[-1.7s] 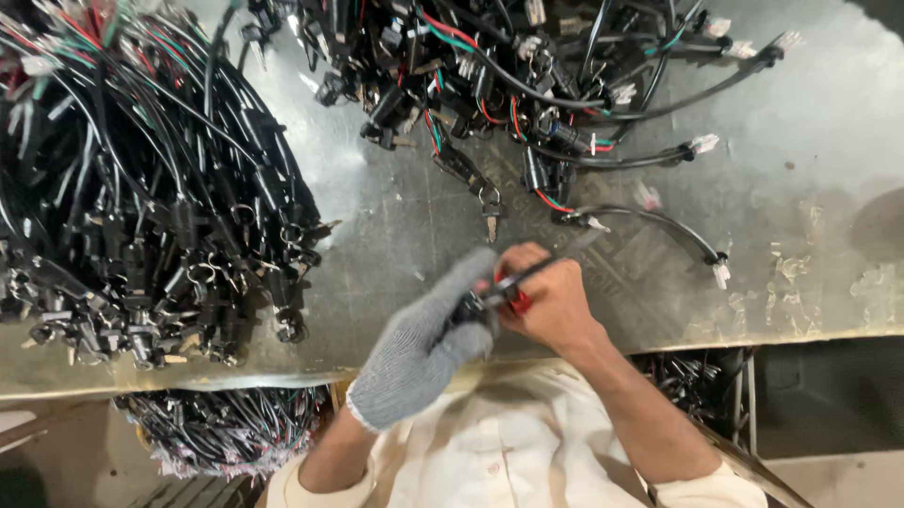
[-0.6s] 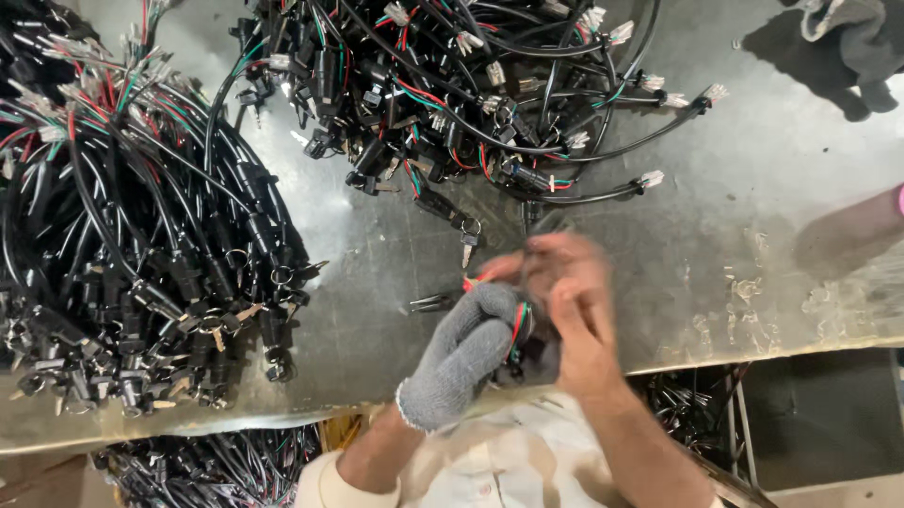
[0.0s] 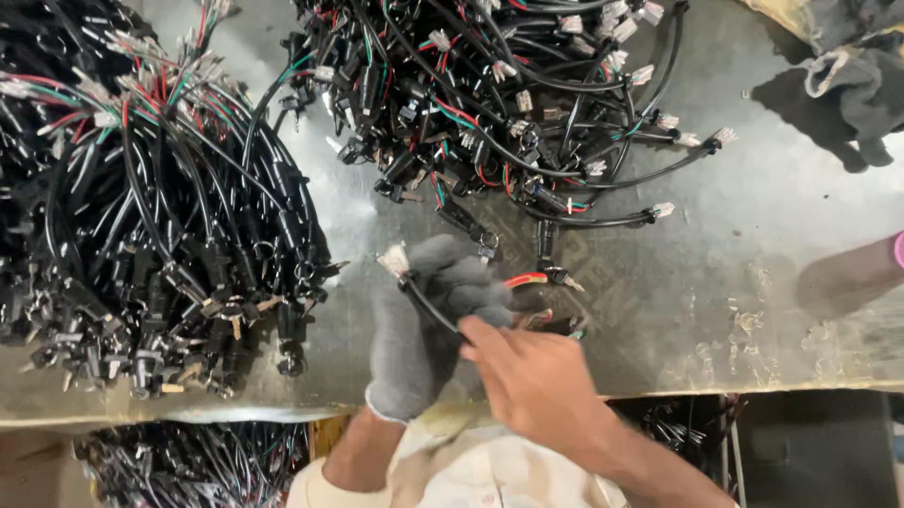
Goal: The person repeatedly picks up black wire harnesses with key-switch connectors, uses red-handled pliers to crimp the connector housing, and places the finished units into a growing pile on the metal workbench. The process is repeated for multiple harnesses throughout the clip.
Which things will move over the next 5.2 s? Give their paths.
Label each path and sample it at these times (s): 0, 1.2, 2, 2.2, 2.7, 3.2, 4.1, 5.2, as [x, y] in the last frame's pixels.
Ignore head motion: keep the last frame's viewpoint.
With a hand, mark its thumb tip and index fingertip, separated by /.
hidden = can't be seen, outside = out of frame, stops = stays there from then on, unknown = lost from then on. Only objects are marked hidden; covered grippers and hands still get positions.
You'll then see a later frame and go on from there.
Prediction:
red-handled pliers: [517, 291] [517, 291] [517, 291] [517, 291] [517, 291] [517, 291] [512, 325] [514, 345]
black key-switch wire harness: [466, 339] [485, 288] [422, 293] [481, 266] [464, 273] [455, 274] [523, 292] [516, 287]
left hand: [443, 275]/[479, 267] [476, 334]/[501, 321] [503, 340]/[467, 281] [497, 343]/[484, 283] [501, 349]/[503, 301] [493, 339]/[502, 322] [469, 336]/[487, 301] [473, 358]/[463, 302]
right hand: [495, 360]/[488, 329] [508, 292]/[491, 282] [534, 342]/[510, 306] [515, 340]/[506, 317] [505, 336]/[505, 344] [506, 342]/[499, 314] [505, 345]/[501, 311] [521, 355]/[525, 335]

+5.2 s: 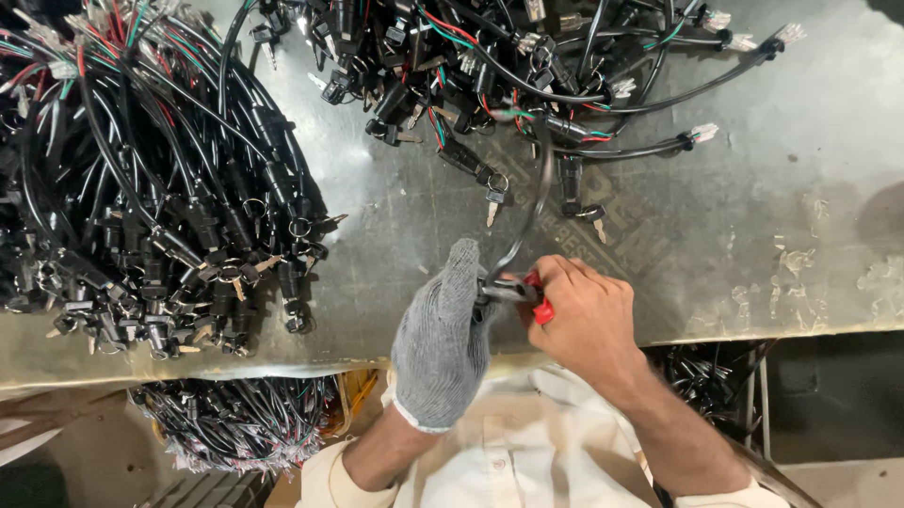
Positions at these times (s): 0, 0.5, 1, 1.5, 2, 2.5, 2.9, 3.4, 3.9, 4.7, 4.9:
red-handled pliers: [528, 294] [523, 295] [530, 311] [529, 267] [544, 256] stops
black key-switch wire harness: [525, 233] [530, 230] [534, 288] [117, 187] [104, 139] stops
black key-switch wire harness: hidden hidden hidden hidden [544, 190] [623, 222] [486, 308] [572, 324] [631, 285] [432, 271] [430, 262]
left hand: [484, 309]/[469, 250] [490, 303]/[471, 236] [496, 356]/[497, 276] [212, 278]/[104, 238] [442, 248]/[414, 202] [542, 314]/[538, 281] [409, 309]/[452, 237] [593, 336]/[588, 312] [544, 328]/[536, 310] [494, 288]/[448, 221] [504, 289]/[460, 210]
right hand: [537, 302]/[542, 281] [509, 301]/[524, 278] [505, 320]/[517, 297] [516, 204]/[543, 155] [560, 199]/[542, 194] [617, 238]/[588, 249] [517, 336]/[507, 305] [608, 337]/[554, 310] outside/[778, 184] [527, 283]/[521, 248] [537, 285]/[514, 244]

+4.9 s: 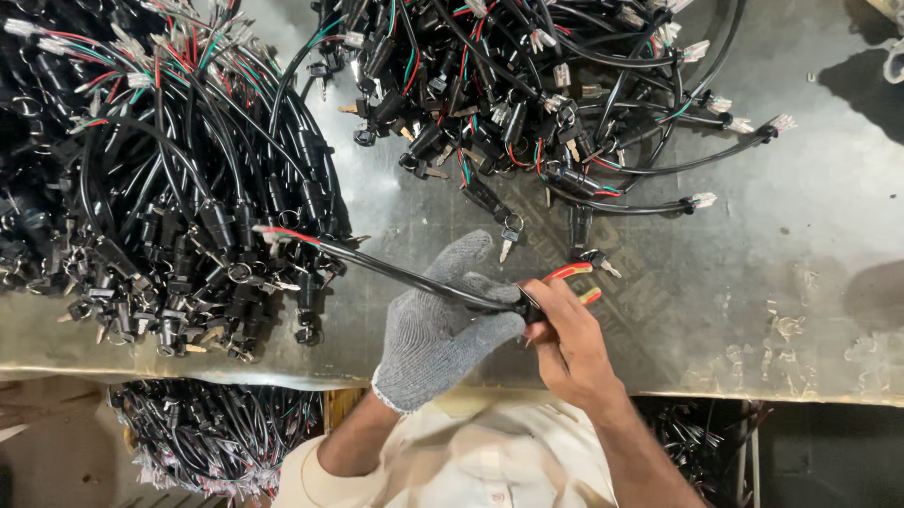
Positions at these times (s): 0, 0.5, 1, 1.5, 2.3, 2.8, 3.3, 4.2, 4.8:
red-handled pliers: [557, 288] [557, 288] [557, 288] [557, 288] [553, 307] [549, 314] [542, 326] [531, 320] [508, 292]
black key-switch wire harness: [445, 291] [477, 246] [476, 321] [497, 241] [550, 256] [556, 265] [548, 251] [566, 236] [468, 242]
left hand: [513, 323]/[480, 246] [512, 309]/[509, 268] [524, 373]/[532, 348] [519, 309]/[522, 264] [496, 325]/[512, 287] [520, 364]/[504, 279] [510, 341]/[495, 281] [510, 341]/[500, 273] [438, 317]/[428, 247]
right hand: [542, 325]/[524, 284] [532, 317]/[520, 310] [541, 359]/[509, 334] [537, 305]/[541, 280] [532, 329]/[530, 296] [531, 325]/[535, 301] [530, 341]/[536, 316] [523, 334]/[533, 311] [490, 318]/[515, 273]

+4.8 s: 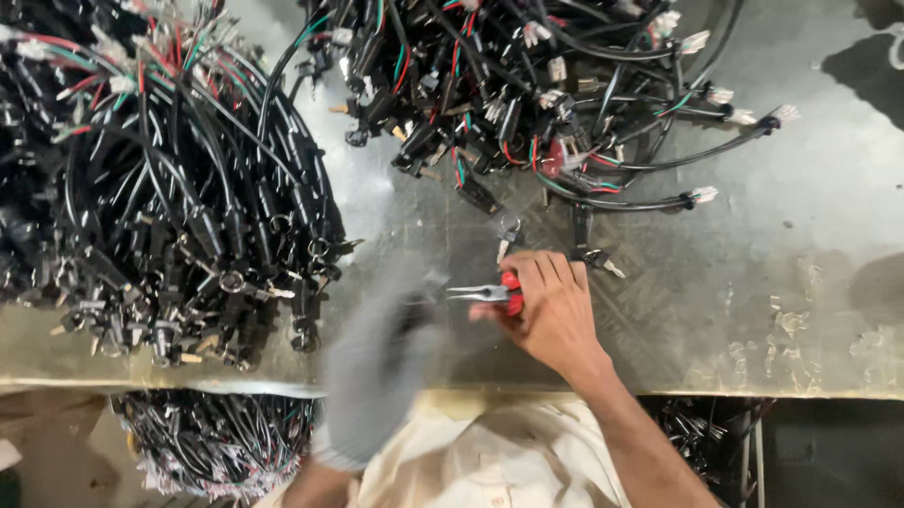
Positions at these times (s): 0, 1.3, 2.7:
black key-switch wire harness: [459, 247] [143, 153] [143, 153]
black key-switch wire harness: [619, 206] [599, 300] [627, 297]
left hand: [432, 322]/[420, 251] [528, 307]/[541, 282] [538, 333]/[537, 323]
right hand: [487, 318]/[512, 272] [635, 315]/[602, 343] [865, 250]/[784, 230]

